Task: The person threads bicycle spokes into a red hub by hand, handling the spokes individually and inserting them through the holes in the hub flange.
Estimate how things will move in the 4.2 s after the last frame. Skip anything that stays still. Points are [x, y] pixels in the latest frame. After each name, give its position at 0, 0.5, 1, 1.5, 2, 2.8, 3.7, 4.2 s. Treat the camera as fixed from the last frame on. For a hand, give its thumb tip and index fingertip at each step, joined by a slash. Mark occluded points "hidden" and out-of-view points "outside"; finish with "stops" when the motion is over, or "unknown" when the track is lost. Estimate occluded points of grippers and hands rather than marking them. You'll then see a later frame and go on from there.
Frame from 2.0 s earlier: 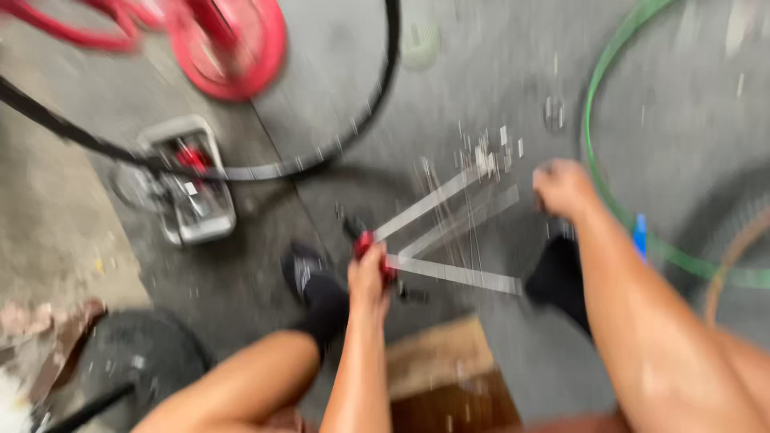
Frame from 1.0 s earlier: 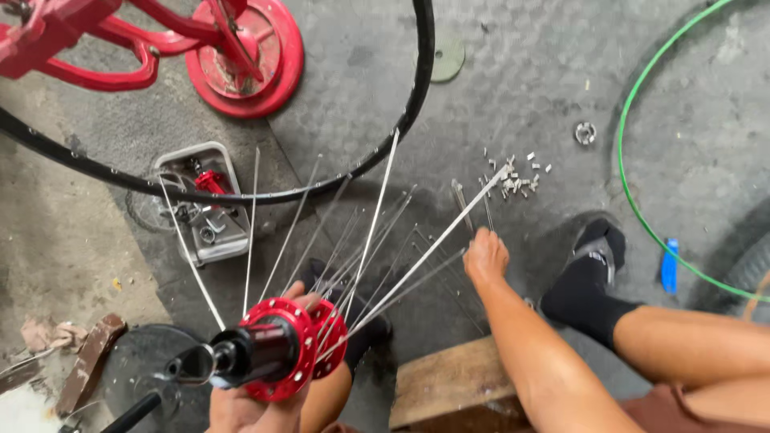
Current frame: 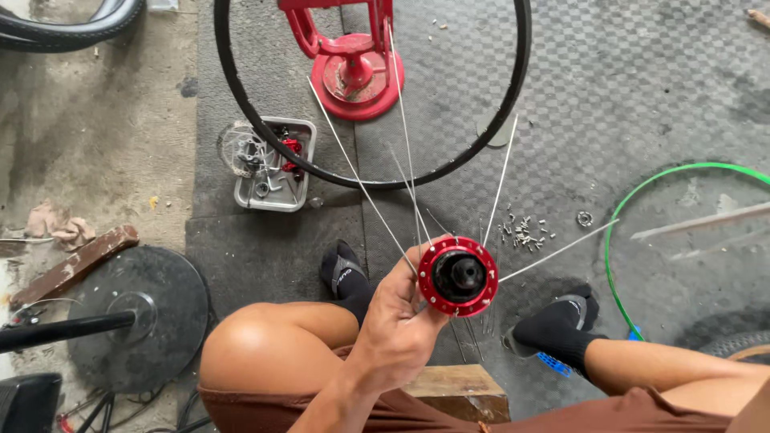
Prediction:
red bicycle hub: [457, 275] [470, 276] [469, 272] [459, 262] [436, 237] [444, 244] [449, 248] [451, 252]
bunch of silver spokes: [716, 221] [697, 287] [659, 263] [646, 316] [655, 292] [668, 227] [533, 206] [627, 254]
left hand: [461, 300]/[457, 252] [473, 299]/[457, 239] [473, 293]/[467, 250] [468, 283]/[459, 247] [446, 253]/[434, 222] [450, 263]/[441, 229] [455, 269]/[445, 233] [456, 272]/[450, 236]
right hand: [748, 226]/[752, 221] [619, 283]/[639, 281] [593, 260]/[611, 251] [529, 294]/[533, 281] [587, 308]/[593, 286] [597, 234]/[622, 216] [523, 271]/[524, 251] [549, 267]/[545, 257]

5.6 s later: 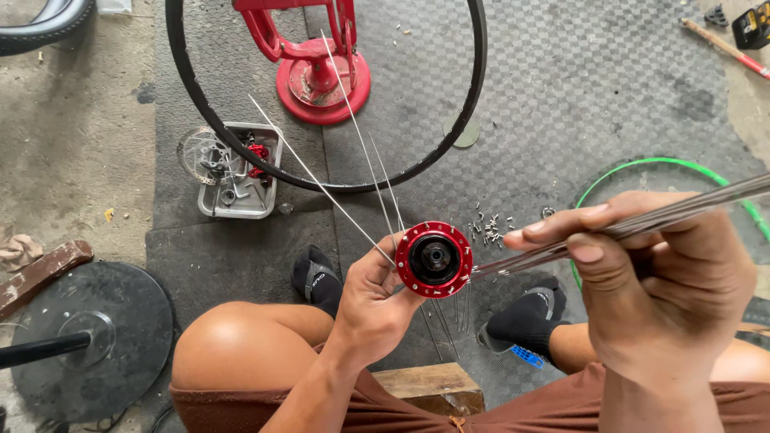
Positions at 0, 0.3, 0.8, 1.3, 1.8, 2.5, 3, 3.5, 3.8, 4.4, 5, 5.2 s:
red bicycle hub: [433, 259] [435, 260] [432, 257] [429, 256] [428, 253] [425, 246] [422, 243] [421, 242] [415, 240] [432, 259] [442, 266] [442, 267]
bunch of silver spokes: [632, 227] [627, 233] [616, 237] [531, 213] [562, 202] [674, 192] [628, 194] [581, 254] [560, 339] [656, 257] [629, 225] [622, 211]
left hand: [437, 285]/[432, 242] [440, 284]/[434, 242] [435, 280]/[430, 239] [435, 281]/[429, 242] [431, 278]/[428, 238] [430, 270]/[427, 232] [429, 265]/[422, 227] [428, 265]/[424, 228] [422, 264]/[416, 222] [435, 282]/[434, 243] [443, 288]/[446, 253] [443, 288]/[444, 249]
right hand: [581, 239]/[597, 225] [569, 238]/[586, 229] [557, 238]/[577, 223] [507, 263]/[520, 241] [565, 239]/[576, 220] [596, 243]/[612, 220] [598, 249]/[639, 219] [606, 278]/[606, 259] [604, 328]/[596, 303] [725, 242]/[727, 228] [663, 188]/[677, 191] [653, 180]/[657, 177]

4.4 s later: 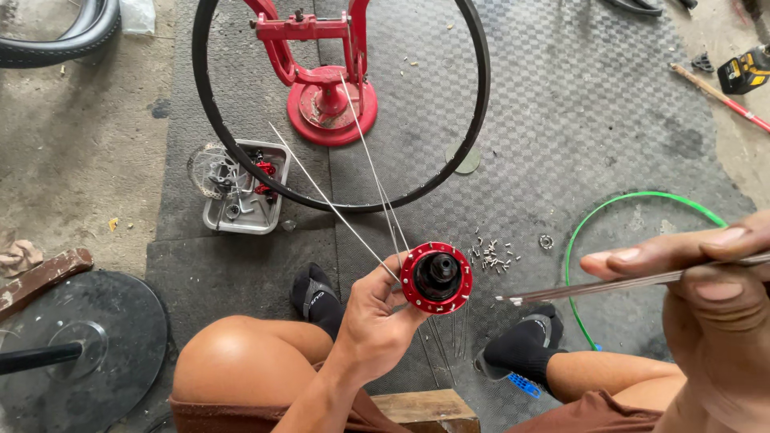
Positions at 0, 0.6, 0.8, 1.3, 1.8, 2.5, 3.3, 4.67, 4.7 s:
red bicycle hub: [436, 278] [445, 285] [445, 286] [444, 286] [443, 284] [437, 287] [433, 285] [405, 256] [407, 253]
bunch of silver spokes: [650, 280] [623, 249] [616, 235] [557, 217] [506, 239] [684, 237] [626, 194] [550, 235] [567, 233]
left hand: [438, 300]/[437, 262] [445, 306]/[449, 272] [445, 306]/[447, 268] [446, 306]/[448, 274] [445, 307]/[446, 270] [441, 310]/[440, 275] [434, 302]/[440, 273] [431, 289]/[416, 249] [432, 287]/[418, 248]
right hand: [712, 267]/[714, 254] [653, 216]/[666, 219] [643, 208]/[647, 205] [545, 255]/[534, 248] [529, 303]/[510, 191] [642, 268]/[654, 237] [551, 243]/[561, 222] [541, 283]/[522, 215] [555, 275]/[536, 221]

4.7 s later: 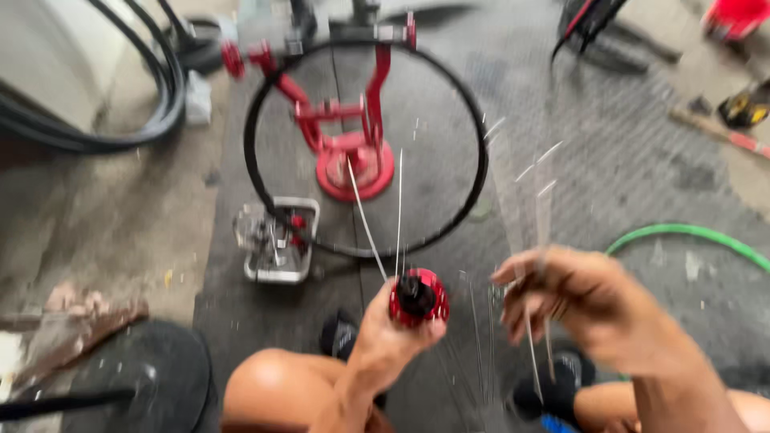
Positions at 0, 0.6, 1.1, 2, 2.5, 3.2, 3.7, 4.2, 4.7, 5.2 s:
red bicycle hub: [417, 298] [434, 318] [434, 317] [433, 321] [436, 323] [425, 313] [429, 322] stops
bunch of silver spokes: [533, 271] [564, 220] [447, 262] [608, 254] [589, 245] [518, 302] [587, 252] [565, 252] [578, 236] [519, 240]
left hand: [438, 326]/[427, 295] [447, 354]/[443, 308] [435, 349]/[434, 309] [419, 350]/[426, 303] [422, 349]/[430, 304] [415, 334]/[420, 298] [414, 347]/[423, 303] [419, 349]/[426, 304] [419, 353]/[426, 306] [417, 347]/[427, 305]
right hand: [528, 305]/[508, 263] [501, 271]/[491, 264] [466, 303]/[457, 290] [548, 271]/[539, 271] [521, 274]/[514, 276] [528, 343]/[498, 264] [579, 245]/[569, 230] [568, 237]/[557, 224] [561, 229]/[554, 228] [477, 257]/[483, 240]

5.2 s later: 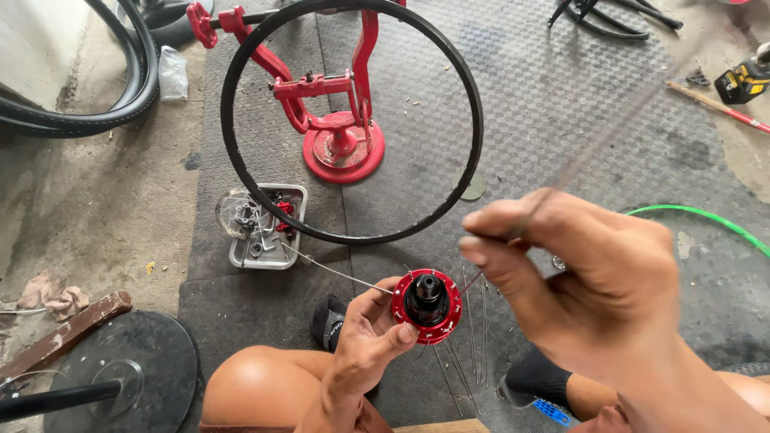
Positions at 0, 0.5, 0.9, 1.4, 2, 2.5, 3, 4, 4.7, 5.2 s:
red bicycle hub: [426, 304] [424, 312] [419, 313] [413, 323] [411, 321] [420, 312] [439, 312] [425, 282] [420, 280] [406, 267]
bunch of silver spokes: [529, 216] [385, 228] [445, 250] [573, 253] [589, 265] [441, 300] [469, 299] [491, 277] [624, 258] [447, 302]
left hand: [410, 331]/[420, 284] [400, 325]/[421, 289] [390, 318]/[420, 298] [377, 315]/[404, 291] [375, 316]/[401, 290] [383, 316]/[415, 290] [442, 356]/[447, 302] [427, 315]/[426, 269] [425, 311]/[422, 269] [402, 297]/[403, 252]
right hand: [478, 238]/[486, 217] [416, 280]/[403, 250] [473, 309]/[439, 264] [490, 306]/[490, 285] [545, 295]/[541, 272] [478, 326]/[460, 307] [479, 316]/[470, 302] [471, 309]/[465, 292] [495, 258]/[495, 238] [434, 294]/[423, 275]

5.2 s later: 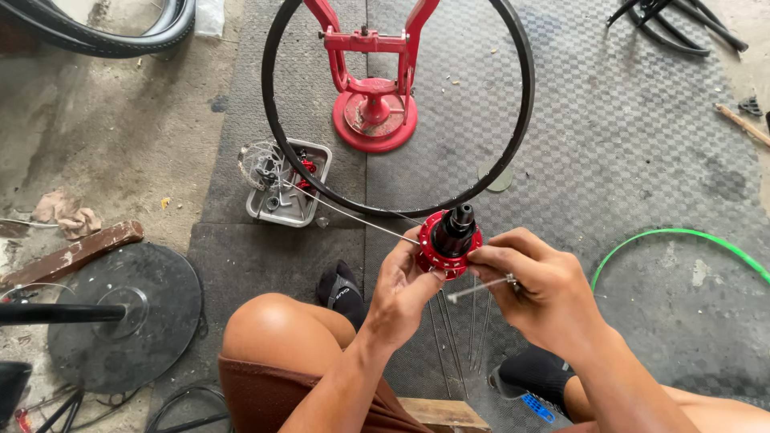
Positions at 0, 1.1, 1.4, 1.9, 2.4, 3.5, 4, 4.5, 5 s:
red bicycle hub: [449, 243] [440, 228] [440, 228] [479, 271] [449, 354] [486, 278] [513, 274] [474, 237] [442, 212]
bunch of silver spokes: [491, 284] [428, 287] [433, 265] [619, 130] hidden [531, 232] [563, 220] [630, 236] [481, 337]
left hand: [441, 272]/[448, 227] [424, 252]/[434, 220] [425, 253]/[433, 221] [434, 266]/[456, 247] [437, 263]/[450, 284] [428, 247]/[439, 273] [523, 320]/[535, 238] [491, 286]/[492, 216] [466, 249]/[447, 182]
right hand: [477, 274]/[471, 253] [460, 280]/[437, 252] [470, 274]/[445, 245] [557, 148]/[562, 117] [639, 267]/[635, 251] [507, 263]/[502, 275] [530, 251]/[530, 265] [660, 153]/[645, 192] [475, 292]/[478, 309]

